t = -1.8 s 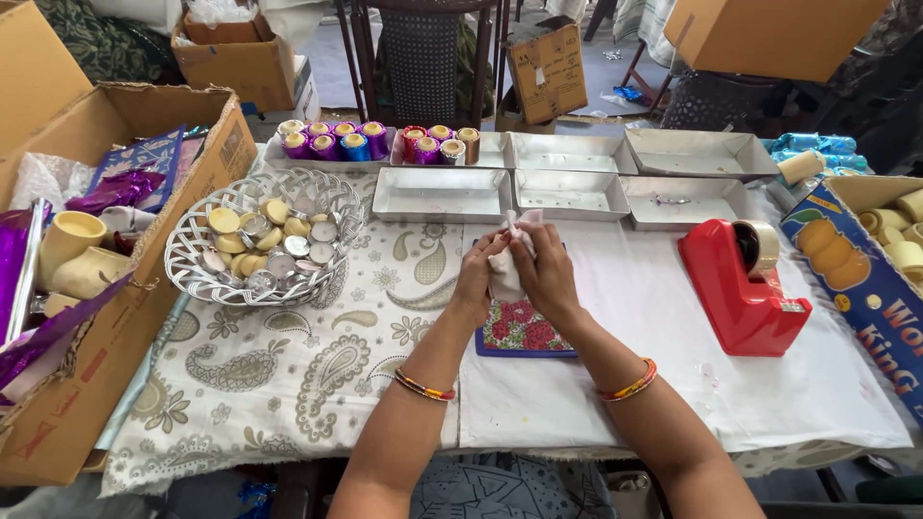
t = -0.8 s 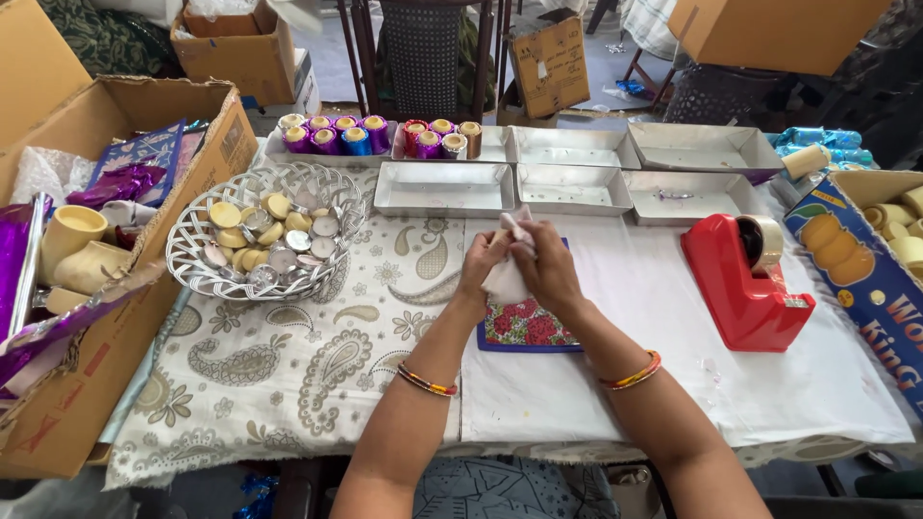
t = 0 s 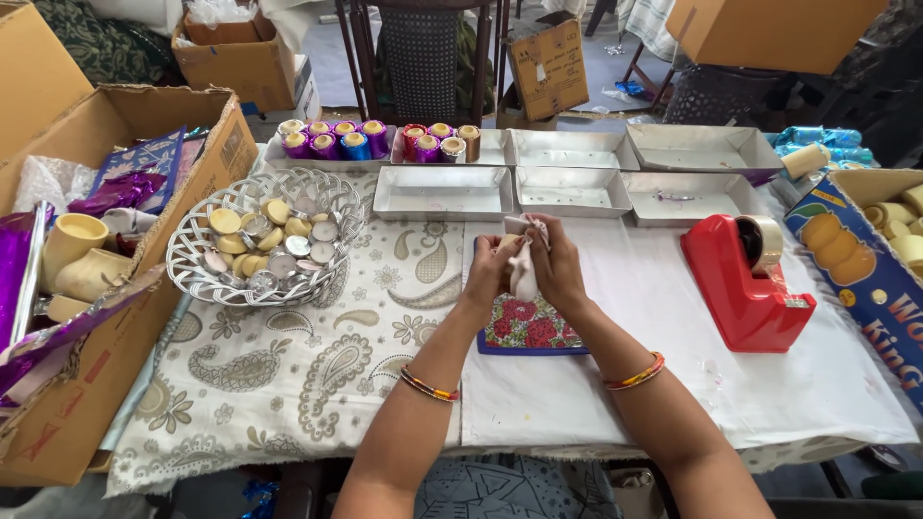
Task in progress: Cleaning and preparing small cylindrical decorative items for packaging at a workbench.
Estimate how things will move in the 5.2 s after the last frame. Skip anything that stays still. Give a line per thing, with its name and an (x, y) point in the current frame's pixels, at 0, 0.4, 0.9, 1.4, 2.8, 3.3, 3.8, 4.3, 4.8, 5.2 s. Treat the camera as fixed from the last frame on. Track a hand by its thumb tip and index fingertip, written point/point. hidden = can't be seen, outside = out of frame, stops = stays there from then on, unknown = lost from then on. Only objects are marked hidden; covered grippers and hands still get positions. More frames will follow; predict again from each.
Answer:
white wiping cloth: (525, 259) (527, 241) (507, 237) (506, 238) (517, 236) (492, 241) (497, 239) (511, 219) (527, 215) (503, 233)
small cream cylinder: (509, 247) (511, 247) hidden hidden (497, 247) (497, 253) (498, 258) (498, 264) (502, 253) hidden
left hand: (513, 237)/(506, 241) (515, 237)/(510, 238) (482, 232)/(495, 232) (489, 232)/(497, 233) (500, 240)/(511, 239) (482, 238)/(504, 235) (487, 233)/(499, 236) (498, 234)/(506, 235) (490, 237)/(504, 233) (481, 230)/(485, 231)
right hand: (522, 238)/(525, 218) (531, 233)/(537, 215) (509, 257)/(512, 228) (497, 256)/(508, 224) (517, 238)/(523, 216) (496, 253)/(501, 229) (496, 250)/(498, 225) (512, 235)/(516, 211) (527, 227)/(531, 207) (509, 252)/(506, 226)

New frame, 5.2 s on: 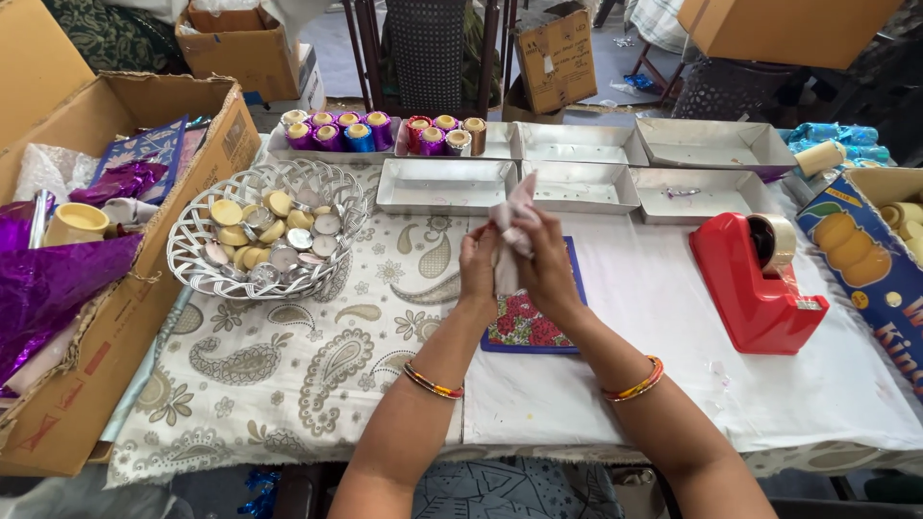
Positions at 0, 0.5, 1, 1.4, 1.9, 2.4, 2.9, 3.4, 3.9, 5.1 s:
white wiping cloth: (513, 226) (502, 227) (493, 238) (504, 263) (517, 239) (513, 238) (529, 229) (522, 233) (534, 244) (517, 262)
small cream cylinder: hidden hidden hidden hidden hidden hidden (500, 223) (507, 238) (515, 253) hidden
left hand: (492, 223)/(496, 224) (488, 226)/(491, 226) (475, 221)/(496, 222) (481, 222)/(480, 224) (495, 221)/(489, 238) (494, 224)/(493, 233) (508, 232)/(485, 210) (537, 262)/(505, 217) (504, 248)/(515, 202) (508, 258)/(508, 202)
right hand: (520, 245)/(517, 219) (506, 251)/(507, 231) (499, 273)/(498, 249) (511, 237)/(508, 229) (506, 252)/(512, 225) (502, 264)/(508, 231) (536, 230)/(534, 222) (535, 251)/(520, 224) (524, 253)/(522, 226) (515, 261)/(511, 233)

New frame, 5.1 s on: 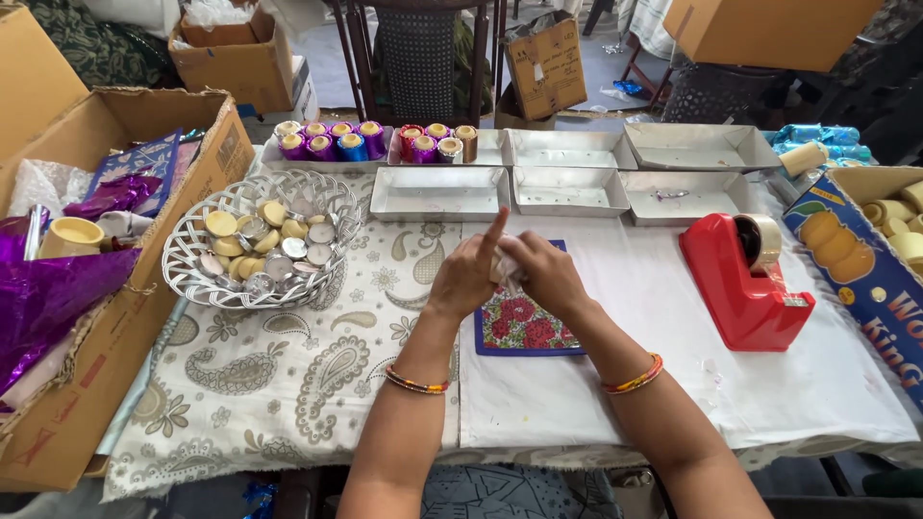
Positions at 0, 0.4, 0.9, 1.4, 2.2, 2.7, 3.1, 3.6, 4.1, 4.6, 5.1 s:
white wiping cloth: (509, 268) (515, 267) (511, 271) (508, 270) (514, 269) (512, 267) (512, 268) (511, 272) (507, 276) (502, 249) (504, 251)
left hand: (500, 264)/(498, 209) (495, 260)/(500, 209) (488, 259)/(505, 210) (485, 255)/(504, 211) (487, 256)/(505, 209) (484, 254)/(502, 207) (483, 254)/(505, 210) (489, 253)/(506, 213) (497, 258)/(507, 214) (486, 257)/(484, 205) (487, 254)/(491, 226)
right hand: (508, 267)/(502, 239) (507, 269)/(500, 242) (511, 266)/(503, 238) (507, 264)/(500, 236) (506, 267)/(501, 240) (512, 264)/(502, 234) (515, 269)/(504, 238) (514, 267)/(502, 243) (510, 268)/(506, 247) (499, 283)/(491, 249) (500, 278)/(488, 253)

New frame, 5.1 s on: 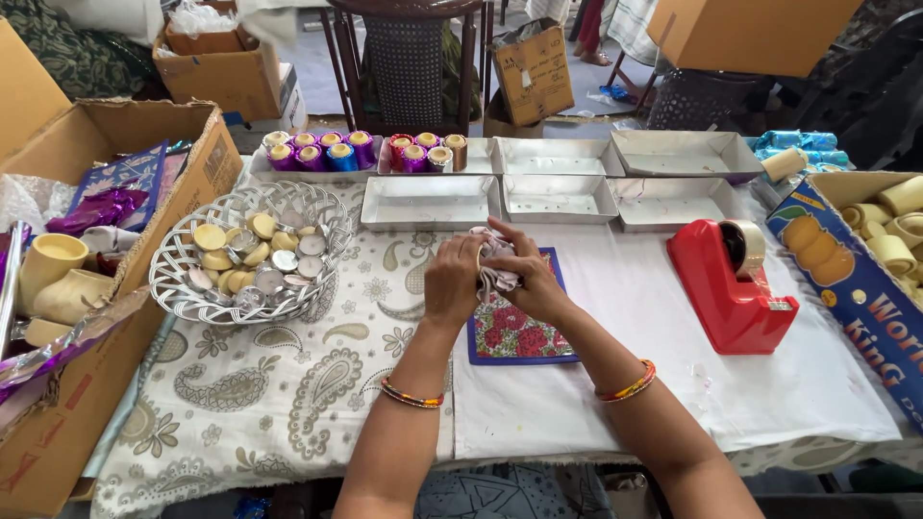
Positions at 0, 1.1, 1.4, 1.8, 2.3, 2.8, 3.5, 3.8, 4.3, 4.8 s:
white wiping cloth: (495, 259) (517, 251) (497, 245) (517, 249) (503, 241) (524, 244) (523, 226) stops
left hand: (478, 263)/(482, 235) (474, 235)/(476, 245) (474, 243)/(481, 248) (482, 244)/(482, 260) (484, 246)/(485, 255) (491, 243)/(477, 250) (500, 244)/(482, 219) (496, 245)/(480, 222) (490, 241)/(480, 223) (498, 251)/(484, 225)
right hand: (492, 287)/(479, 262) (486, 273)/(497, 233) (484, 276)/(487, 232) (490, 282)/(494, 231) (489, 275)/(492, 224) (507, 243)/(505, 238) (537, 237)/(520, 228) (523, 239)/(514, 221) stops

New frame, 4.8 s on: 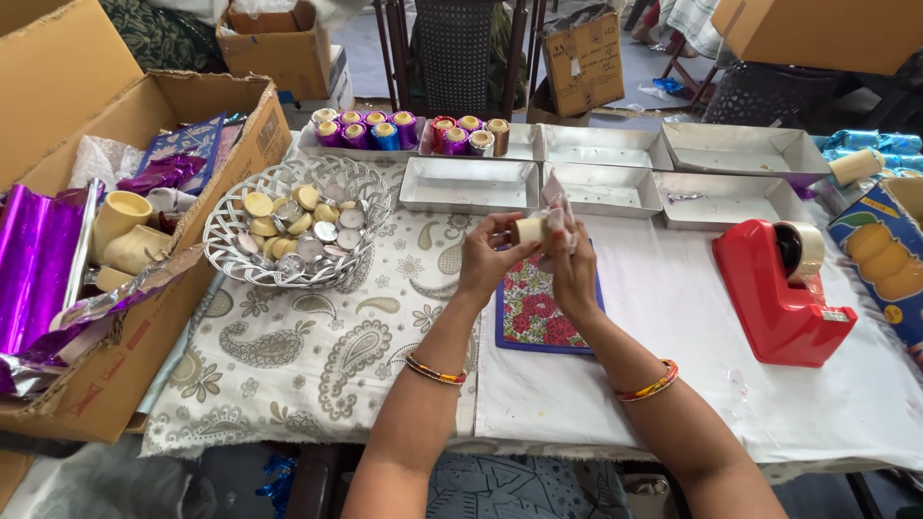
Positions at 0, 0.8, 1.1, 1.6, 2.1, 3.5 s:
white wiping cloth: (557, 213) (558, 221) (541, 226) (518, 230) (529, 224) (539, 239)
small cream cylinder: (531, 231) (533, 229) (528, 249) (518, 239) (510, 229) (519, 233)
left hand: (532, 242)/(519, 216) (533, 239)/(518, 213) (548, 259)/(535, 227) (506, 229)/(506, 220) (507, 225)/(501, 218) (513, 231)/(518, 231)
right hand: (556, 230)/(547, 220) (564, 227)/(551, 224) (563, 227)/(541, 221) (519, 254)/(517, 223) (519, 254)/(527, 224) (537, 235)/(535, 218)

